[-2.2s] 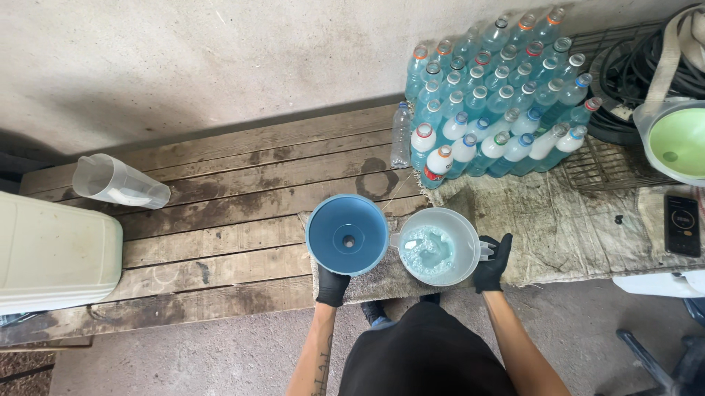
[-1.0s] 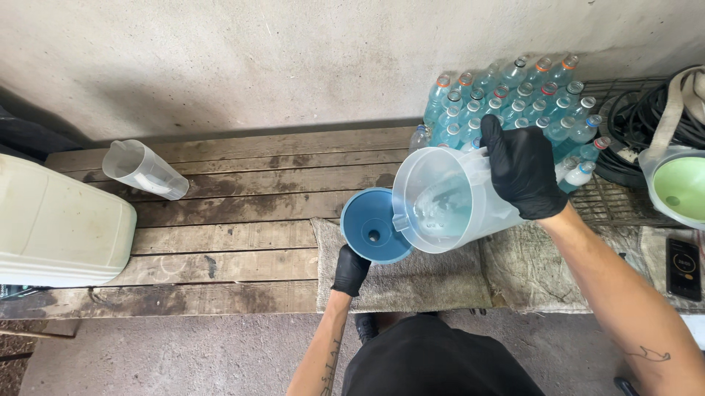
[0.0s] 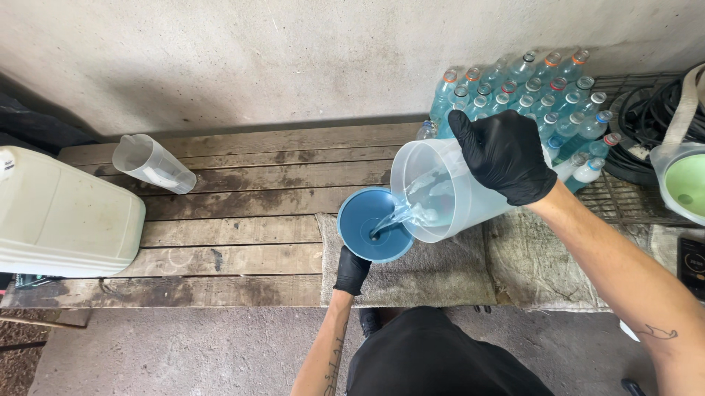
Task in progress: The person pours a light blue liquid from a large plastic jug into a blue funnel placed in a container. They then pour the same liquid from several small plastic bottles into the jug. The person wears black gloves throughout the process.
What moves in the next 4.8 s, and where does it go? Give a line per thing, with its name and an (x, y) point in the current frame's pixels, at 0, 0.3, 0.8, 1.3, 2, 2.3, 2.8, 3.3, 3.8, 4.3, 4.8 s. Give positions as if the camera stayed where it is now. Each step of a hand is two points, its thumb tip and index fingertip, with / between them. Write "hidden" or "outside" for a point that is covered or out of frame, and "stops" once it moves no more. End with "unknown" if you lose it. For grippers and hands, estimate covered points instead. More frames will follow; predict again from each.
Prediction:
large translucent plastic jug: (449, 189) (449, 189) (453, 189) (452, 186) (454, 189) (457, 191) (457, 193) (457, 194) (457, 200) (467, 235) (457, 243)
left hand: (374, 245)/(374, 237) (374, 247)/(372, 235) (376, 247)/(371, 230) (376, 245)/(371, 229) (377, 247)/(371, 230) (377, 248)/(372, 231) (377, 249)/(370, 229) (375, 248)/(363, 225) (370, 245)/(359, 225) (364, 241)/(362, 229) (349, 238)/(353, 229)
right hand: (456, 115)/(482, 159) (452, 113)/(481, 160) (444, 115)/(477, 159) (441, 114)/(477, 161) (439, 117)/(472, 161) (440, 119)/(471, 164) (440, 122)/(470, 167) (440, 123)/(470, 168) (524, 134)/(498, 171) (554, 239)/(514, 247) (481, 238)/(479, 227)

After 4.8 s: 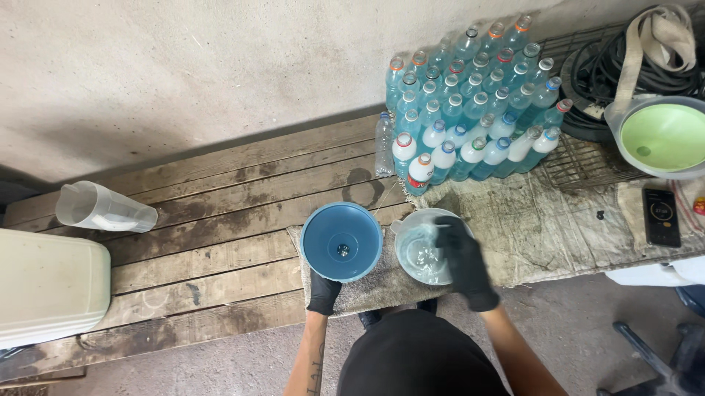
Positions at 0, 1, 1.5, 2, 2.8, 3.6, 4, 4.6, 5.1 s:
blue funnel: (342, 242) (458, 258) (445, 257) (448, 260) (445, 254) (451, 266) (448, 245) (445, 170) (400, 197)
small clear bottle with pale green neck ring: hidden (389, 198) (523, 176) (552, 165) (563, 159) stops
small clear bottle with blue neck ring: (384, 144) (384, 144) hidden hidden hidden (380, 146) (365, 174) (362, 229) (360, 239)
left hand: (319, 249)/(322, 239) (390, 201)/(390, 184) (528, 168)/(536, 153) (561, 160)/(571, 144) (473, 108)/(479, 100) (388, 163)/(369, 160) (369, 197)/(368, 187) (368, 262)/(353, 225) (368, 261)/(358, 227)
right hand: (442, 234)/(438, 223) (483, 280)/(493, 258) (468, 275)/(472, 259) (467, 274)/(473, 252) (469, 273)/(472, 256) (476, 286)/(481, 271) (475, 265)/(475, 252) (482, 190)/(470, 186) (440, 203)/(432, 189)

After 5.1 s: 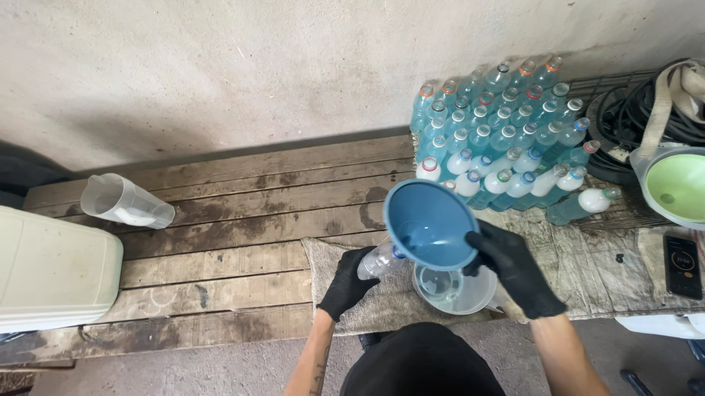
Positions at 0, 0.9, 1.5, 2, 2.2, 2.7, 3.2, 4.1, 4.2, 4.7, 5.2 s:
large translucent plastic jug: (454, 286) (454, 286) (453, 273) (479, 234) (456, 226) (445, 229) (441, 226) (439, 222) (439, 222) (440, 220) (436, 208)
blue funnel: (431, 225) (372, 255) (361, 250) (368, 247) (367, 247) stops
left hand: (387, 284)/(379, 249) (365, 279)/(360, 263) (363, 267)/(357, 253) (360, 270)/(361, 267) (361, 272)/(363, 270) (360, 273)/(360, 272) (360, 276)/(360, 275) (359, 276)/(359, 271) stops
right hand: (472, 236)/(463, 221) (408, 259)/(405, 247) (528, 277)/(491, 279) (594, 216)/(550, 225) (513, 178)/(507, 197) (418, 170)/(460, 197) (394, 179)/(437, 200) (386, 178)/(426, 195) (385, 178)/(424, 194) (377, 181)/(416, 195) (357, 199)/(389, 196)

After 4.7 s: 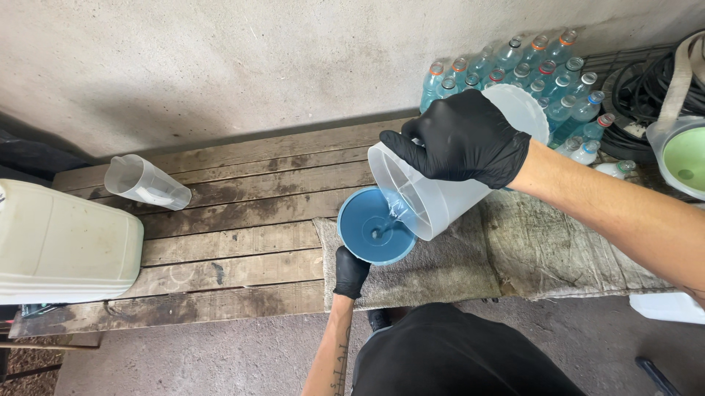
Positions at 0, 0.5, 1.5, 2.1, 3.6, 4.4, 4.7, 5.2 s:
large translucent plastic jug: (452, 169) (448, 159) (447, 159) (475, 240) hidden (464, 249) stops
blue funnel: (377, 225) (375, 225) (374, 230) (368, 231) (469, 240) (498, 276) (537, 286) (538, 261)
small clear bottle with blue neck ring: hidden hidden hidden hidden (386, 239) (570, 173) (576, 192) (566, 187)
left hand: (371, 249)/(370, 242) (369, 248)/(370, 243) (372, 250)/(369, 246) (373, 246)/(355, 224) (380, 238)/(377, 223) (562, 165)/(566, 152) (575, 186)/(580, 170) (560, 183)/(581, 167)
right hand: (390, 134)/(428, 151) (370, 153)/(401, 153) (392, 155)/(422, 158) (550, 245)/(529, 242) (501, 254)/(491, 243) (537, 297)/(539, 270) (571, 306)/(560, 302) (569, 280)/(566, 270)

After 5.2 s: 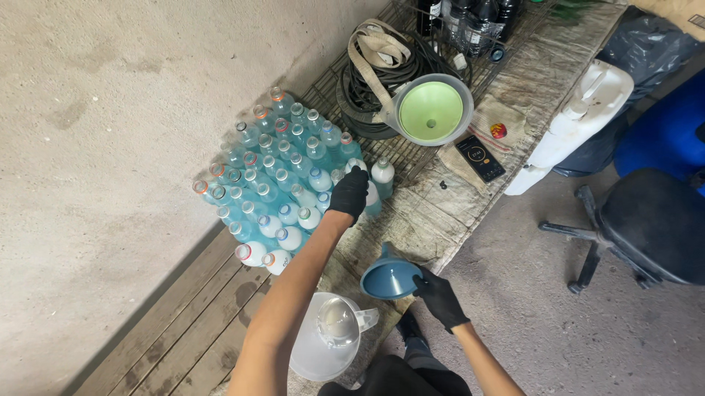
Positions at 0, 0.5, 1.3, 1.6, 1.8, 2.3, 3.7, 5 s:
blue funnel: (390, 276) (379, 275) (357, 300) (357, 300) (357, 300) (357, 300) (361, 284) hidden
small clear bottle with blue neck ring: (369, 194) (368, 194) (357, 203) stops
small bottle with red label and orange neck ring: (279, 262) (279, 262) (279, 262) (279, 262) (279, 262) (279, 262) (279, 262) (368, 279)
left hand: (365, 192)/(366, 172) (371, 195)/(363, 170) (240, 363)/(193, 353) (198, 378)/(178, 364) outside/(139, 390) outside (251, 319)/(238, 303) (290, 316)/(276, 299)
right hand: (414, 278)/(410, 267) (404, 272)/(402, 252) (229, 353)/(200, 326) (202, 349)/(183, 325) (236, 300)/(200, 302) (227, 316)/(201, 310) (373, 305)/(366, 294) (336, 320)/(333, 280)

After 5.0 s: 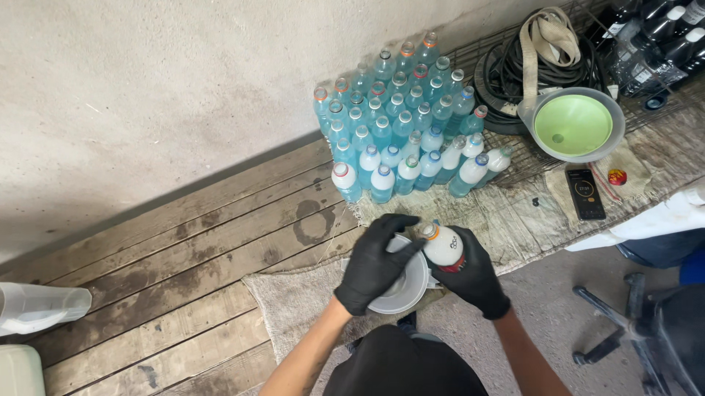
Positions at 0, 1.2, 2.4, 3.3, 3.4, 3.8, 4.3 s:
small bottle with red label and orange neck ring: (445, 250) (455, 282) (454, 273) stops
small clear bottle with red neck ring: (345, 179) (345, 179) (332, 287) stops
left hand: (422, 238)/(413, 218) (363, 186)/(338, 169) (337, 302)/(331, 271) (335, 312)/(330, 280) (334, 312)/(329, 280) (329, 314)/(326, 281) (325, 312)/(321, 279)
right hand: (429, 267)/(446, 230) (465, 309)/(462, 262) (465, 301)/(452, 257) (471, 308)/(459, 260) (472, 309)/(460, 260) (476, 309)/(463, 261) (475, 308)/(467, 257)

